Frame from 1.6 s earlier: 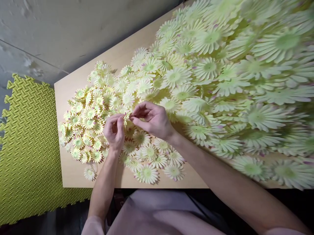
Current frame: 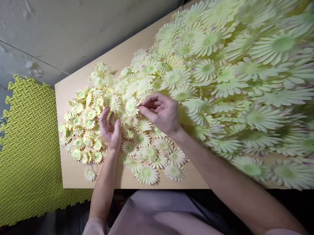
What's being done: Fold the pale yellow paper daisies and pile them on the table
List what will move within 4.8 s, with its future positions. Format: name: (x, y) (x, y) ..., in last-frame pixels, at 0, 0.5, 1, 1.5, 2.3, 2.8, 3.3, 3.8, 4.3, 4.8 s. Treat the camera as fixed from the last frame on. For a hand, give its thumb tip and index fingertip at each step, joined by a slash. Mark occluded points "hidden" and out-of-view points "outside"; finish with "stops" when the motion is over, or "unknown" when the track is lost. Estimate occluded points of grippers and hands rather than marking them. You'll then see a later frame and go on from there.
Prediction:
pale yellow paper daisy: hidden (128, 118) (128, 118) (129, 118) (129, 109) hidden hidden hidden hidden hidden
pale yellow paper daisy: hidden hidden hidden hidden hidden (130, 118) (129, 118) (129, 118) (131, 117) (141, 108)
left hand: (118, 119)/(110, 111) (125, 120)/(127, 119) (125, 120)/(128, 118) (120, 119)/(123, 118) (119, 120)/(116, 112) (127, 121)/(129, 120) (126, 120)/(129, 120) (126, 121)/(129, 120) (129, 121)/(131, 120) (113, 118)/(105, 109)
right hand: (139, 108)/(144, 105) (131, 122)/(133, 118) (130, 121)/(133, 116) (134, 117)/(138, 112) (137, 109)/(144, 106) (132, 121)/(136, 117) (131, 121)/(136, 116) (131, 122)/(136, 117) (132, 121)/(136, 116) (147, 99)/(153, 97)

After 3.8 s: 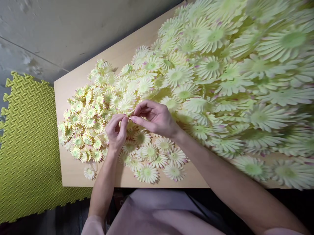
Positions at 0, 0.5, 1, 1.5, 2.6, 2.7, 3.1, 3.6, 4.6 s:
pale yellow paper daisy: (130, 116) (131, 115) (143, 106) (133, 106) hidden hidden hidden hidden hidden
pale yellow paper daisy: hidden hidden hidden hidden hidden hidden (136, 130) (130, 116) (129, 116)
left hand: (126, 119)/(129, 119) (129, 119)/(131, 119) (113, 117)/(105, 107) (114, 118)/(106, 110) (118, 118)/(113, 109) (118, 117)/(113, 109) (114, 119)/(112, 112) (129, 123)/(129, 116) (130, 123)/(130, 115)
right hand: (132, 121)/(136, 115) (133, 119)/(137, 114) (149, 97)/(155, 95) (142, 102)/(142, 95) (134, 117)/(129, 114) (134, 120)/(132, 114) (138, 136)/(136, 136) (128, 117)/(127, 109) (130, 122)/(130, 120)

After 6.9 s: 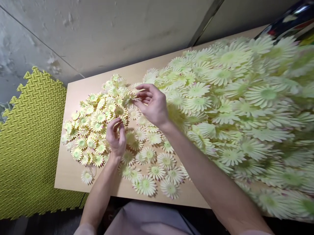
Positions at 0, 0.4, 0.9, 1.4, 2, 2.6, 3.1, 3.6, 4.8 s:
stack of pale yellow paper daisies: (132, 95) (137, 123) (133, 122) (135, 122) (141, 127) (139, 124) (141, 125) (137, 128) (135, 129)
left hand: (123, 126)/(120, 119) (140, 135)/(134, 119) (135, 130)/(127, 115) (137, 132)/(130, 116) (143, 138)/(138, 117) (134, 132)/(136, 122) (143, 140)/(150, 128) (141, 141)/(135, 123) (137, 134)/(139, 126)
right hand: (133, 99)/(134, 89) (137, 124)/(136, 121) (164, 112)/(173, 102) (162, 114)/(153, 107) (141, 130)/(138, 123) (142, 122)/(136, 116) (143, 124)/(137, 116) (140, 127)/(136, 116) (141, 125)/(133, 119)

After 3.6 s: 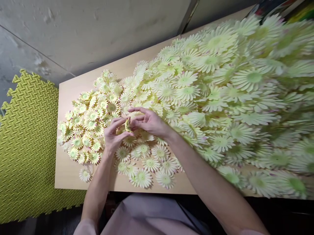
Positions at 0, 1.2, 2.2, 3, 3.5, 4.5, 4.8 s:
stack of pale yellow paper daisies: (129, 124) (127, 125) (130, 124) (126, 124) (135, 118) (130, 125) (129, 126)
left hand: (133, 137)/(126, 119) (129, 130)/(130, 122) (134, 133)/(131, 120) (128, 130)/(127, 121) (135, 135)/(130, 116) (131, 140)/(130, 118) (125, 132)/(131, 120)
right hand: (131, 123)/(127, 112) (131, 120)/(125, 116) (129, 123)/(124, 114) (130, 120)/(124, 118) (131, 127)/(124, 114) (133, 123)/(133, 113) (131, 125)/(131, 113)

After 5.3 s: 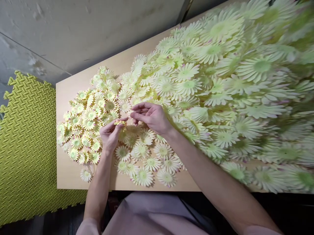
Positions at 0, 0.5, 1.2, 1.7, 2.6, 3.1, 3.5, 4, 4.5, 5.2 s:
right hand: (130, 117)/(132, 111) (132, 117)/(132, 124) (130, 127)/(129, 119) (131, 126)/(129, 118) (129, 125)/(128, 118) (129, 129)/(128, 119) (129, 130)/(127, 120) (129, 128)/(127, 120) (129, 125)/(128, 120) (128, 128)/(127, 121)

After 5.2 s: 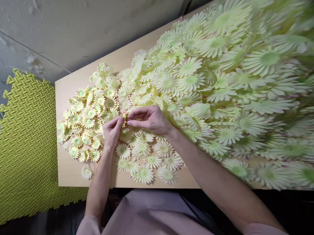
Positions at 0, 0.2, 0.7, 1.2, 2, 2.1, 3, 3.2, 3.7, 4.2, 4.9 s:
left hand: (123, 118)/(124, 115) (123, 119)/(125, 115) (123, 119)/(124, 114) (123, 119)/(124, 114) (124, 119)/(126, 115) (124, 118)/(126, 115) (125, 120)/(126, 115) (125, 120)/(125, 115) (125, 120)/(125, 115) (123, 118)/(125, 117) (117, 118)/(118, 119)
right hand: (128, 126)/(127, 118) (128, 126)/(127, 118) (128, 126)/(127, 118) (127, 126)/(127, 118) (128, 122)/(129, 118) (128, 123)/(129, 119) (128, 121)/(129, 117) (128, 122)/(129, 117) (129, 121)/(130, 117) (128, 118)/(134, 115) (135, 116)/(139, 111)

